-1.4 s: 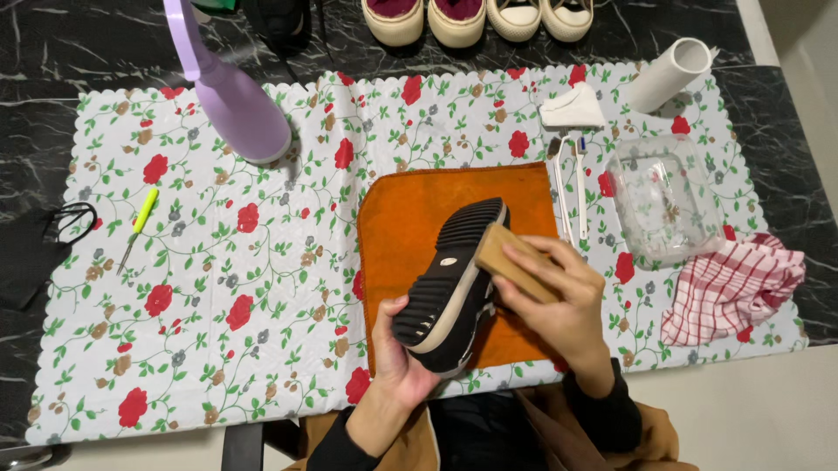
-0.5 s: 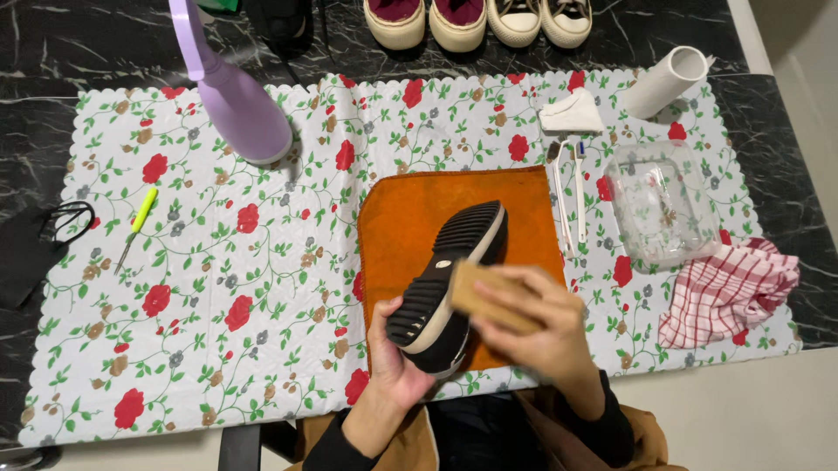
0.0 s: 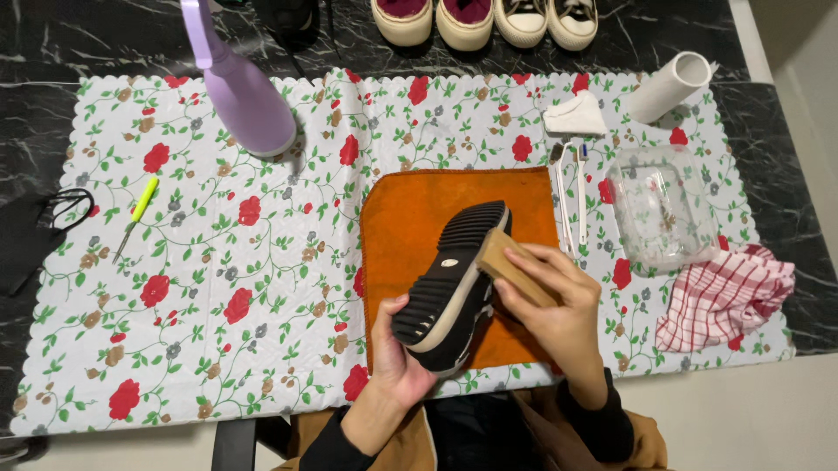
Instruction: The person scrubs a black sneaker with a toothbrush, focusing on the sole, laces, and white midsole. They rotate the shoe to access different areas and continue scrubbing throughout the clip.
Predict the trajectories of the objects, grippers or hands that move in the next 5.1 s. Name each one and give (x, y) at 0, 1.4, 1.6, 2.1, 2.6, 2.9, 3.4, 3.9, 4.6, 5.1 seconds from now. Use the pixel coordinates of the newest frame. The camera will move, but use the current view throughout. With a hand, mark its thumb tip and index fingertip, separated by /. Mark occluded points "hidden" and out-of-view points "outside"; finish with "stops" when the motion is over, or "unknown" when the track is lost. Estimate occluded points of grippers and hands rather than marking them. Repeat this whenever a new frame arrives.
black sneaker with white midsole: (453, 288) (454, 287) (450, 286) (452, 280) (453, 287) (454, 285) (457, 286) (443, 274) (454, 270) (453, 272)
wooden scrub brush: (519, 268) (518, 272) (501, 302) (481, 343) (516, 277) (521, 271) (540, 255) (558, 257) (498, 286) (489, 283)
left hand: (408, 295)/(436, 285) (411, 298)/(439, 288) (408, 298)/(428, 288) (406, 300)/(428, 295) (410, 300)/(438, 291) (411, 301)/(437, 290) (414, 300)/(441, 289) (433, 309)/(421, 271) (471, 323)/(421, 262) (465, 324)/(419, 264)
right hand: (499, 285)/(508, 249) (497, 293)/(508, 255) (478, 326)/(485, 289) (464, 378)/(463, 337) (493, 291)/(503, 260) (497, 293)/(511, 256) (525, 268)/(541, 234) (579, 247)/(551, 223) (481, 310)/(481, 270) (470, 308)/(471, 271)

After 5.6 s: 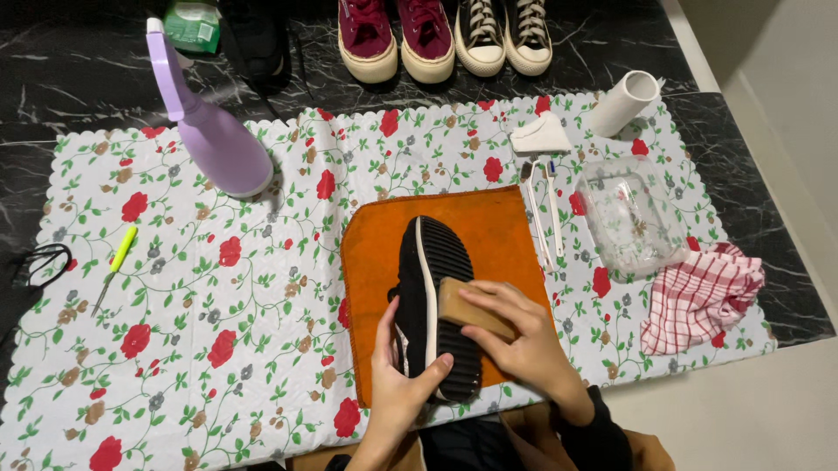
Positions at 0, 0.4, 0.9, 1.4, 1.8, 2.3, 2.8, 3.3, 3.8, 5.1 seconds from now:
black sneaker with white midsole: (433, 306) (437, 305) (434, 305) (436, 306) (438, 306) (439, 306) (439, 305) (436, 306) (440, 292) (430, 287)
wooden scrub brush: (477, 309) (594, 317) (586, 319) stops
white toothbrush: (554, 208) (554, 208) (554, 208) (554, 208) (554, 202) (635, 195) (629, 208) (640, 202) (540, 273) (476, 311)
left hand: (448, 355)/(399, 298) (452, 355)/(399, 296) (448, 357)/(398, 296) (450, 359)/(400, 296) (451, 359)/(399, 295) (454, 359)/(401, 295) (455, 360)/(402, 295) (457, 365)/(402, 297) (429, 337)/(408, 290) (431, 355)/(413, 289)
right hand: (464, 329)/(460, 294) (614, 303)/(585, 293) (604, 306)/(596, 303) (586, 245)/(586, 236) (550, 212)/(572, 219) (640, 213)/(637, 218) (644, 221)/(647, 219) (656, 226)/(653, 222) (560, 303)/(547, 291) (490, 313)/(489, 307)

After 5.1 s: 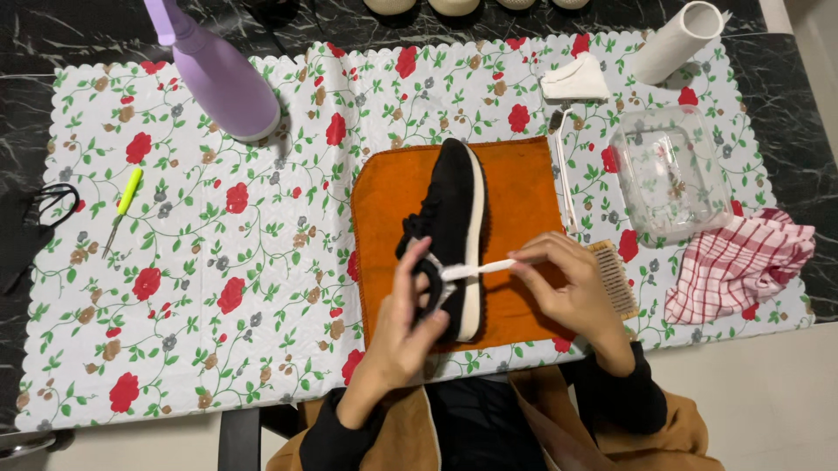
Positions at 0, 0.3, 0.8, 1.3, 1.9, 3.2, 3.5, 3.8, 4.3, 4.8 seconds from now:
black sneaker with white midsole: (448, 238) (469, 231) (468, 226) (471, 224) (472, 228) (480, 236) (478, 237) (476, 237) (480, 238) (483, 247)
white toothbrush: (495, 266) (557, 247) (573, 244) (560, 259) (554, 260) (600, 262) (601, 235) (602, 233) (577, 254) (520, 319)
left hand: (446, 309)/(429, 240) (489, 318)/(486, 236) (501, 307)/(526, 229) (492, 323)/(507, 296) (494, 320)/(507, 303) (456, 296)/(458, 283) (454, 254)/(446, 250) (459, 256)/(447, 269) (468, 219)/(469, 242) (482, 190)/(454, 206)
right hand: (510, 268)/(510, 262) (568, 255)/(562, 250) (585, 257)/(582, 252) (582, 267)/(579, 258) (580, 265)/(590, 259) (621, 266)/(626, 259) (624, 238)/(631, 234) (624, 233)/(629, 233) (560, 285)/(566, 267) (510, 325)/(514, 304)

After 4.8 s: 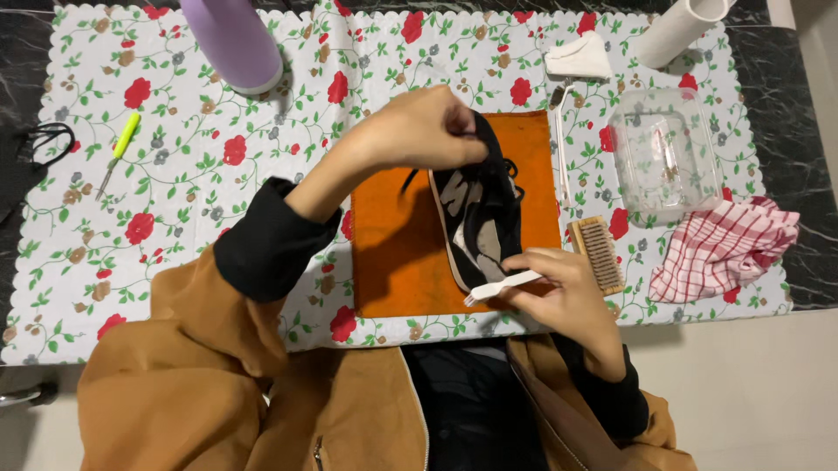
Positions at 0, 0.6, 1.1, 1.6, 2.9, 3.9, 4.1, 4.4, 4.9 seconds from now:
white toothbrush: (508, 283) (489, 294) (544, 226) (538, 248) (540, 214) (550, 244) (551, 257) (546, 256) (532, 275)
left hand: (480, 150)/(452, 163) (454, 122)/(434, 134) (435, 172)/(415, 135) (465, 286)/(471, 273) (459, 288)/(488, 276) (457, 289)/(486, 279) (460, 292)/(483, 280) (471, 295)/(458, 276) (470, 292)/(464, 274)
right hand: (498, 290)/(503, 270) (479, 298)/(486, 284) (568, 236)/(556, 231) (562, 255)/(565, 247) (562, 211)/(571, 212) (577, 250)/(574, 248) (584, 261)/(578, 261) (576, 267)/(574, 263) (561, 283)/(564, 273)

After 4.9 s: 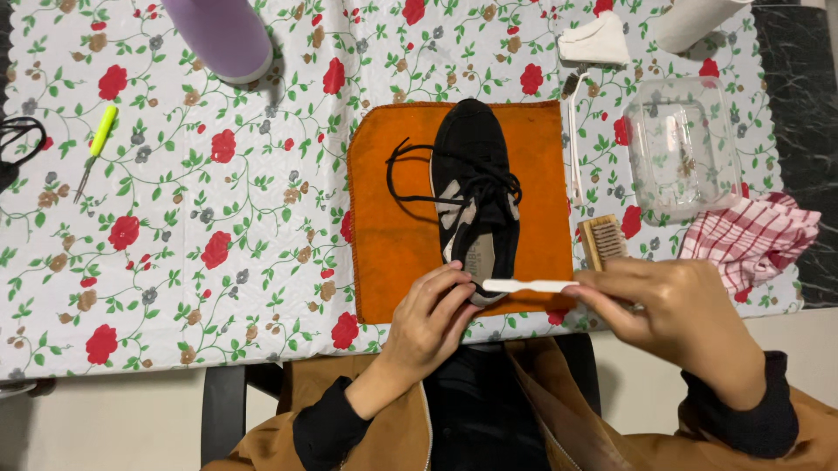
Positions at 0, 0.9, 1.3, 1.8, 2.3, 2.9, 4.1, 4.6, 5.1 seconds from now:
white toothbrush: (543, 285) (535, 283) (533, 307) (507, 290) (516, 268) (515, 238) (520, 226) (530, 196) (528, 203)
left hand: (478, 302)/(472, 285) (477, 302)/(471, 286) (478, 303)/(472, 284) (477, 305)/(469, 285) (479, 304)/(474, 286) (474, 300)/(474, 285) (478, 299)/(478, 285) (481, 302)/(474, 288) (507, 323)/(483, 284)
right hand: (575, 295)/(578, 283) (566, 289)/(570, 279) (576, 359)/(557, 328) (521, 323)/(549, 331) (535, 294)/(536, 290) (548, 244)/(535, 237) (549, 232)/(539, 231) (553, 208)/(548, 197) (554, 212)/(548, 200)

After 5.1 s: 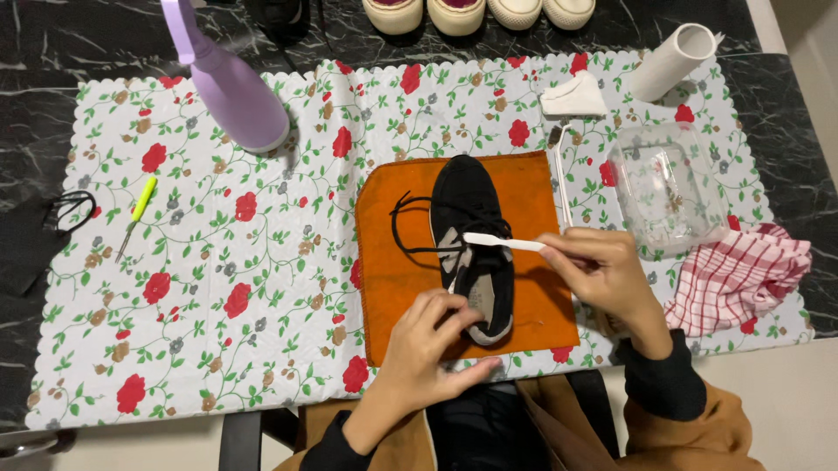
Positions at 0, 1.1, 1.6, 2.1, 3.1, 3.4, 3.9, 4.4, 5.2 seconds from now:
black sneaker with white midsole: (471, 250) (466, 247) (463, 240) (463, 239) (459, 233) (460, 231) (459, 231) stops
white toothbrush: (517, 243) (545, 254) (512, 296) (493, 308) (470, 262) (472, 259) (480, 273) (486, 274) (487, 279)
left hand: (502, 357)/(477, 321) (437, 261)/(438, 270) (442, 275)/(437, 293) (458, 282)/(457, 293) (459, 281)/(454, 289) (460, 280)/(454, 289) (459, 280)/(459, 290) (458, 283)/(454, 294) (457, 284)/(445, 300)
right hand: (542, 250)/(535, 240) (578, 273)/(567, 265) (529, 314)/(528, 314) (500, 326)/(494, 313) (475, 271)/(467, 260) (475, 269)/(467, 256) (491, 299)/(482, 276) stops

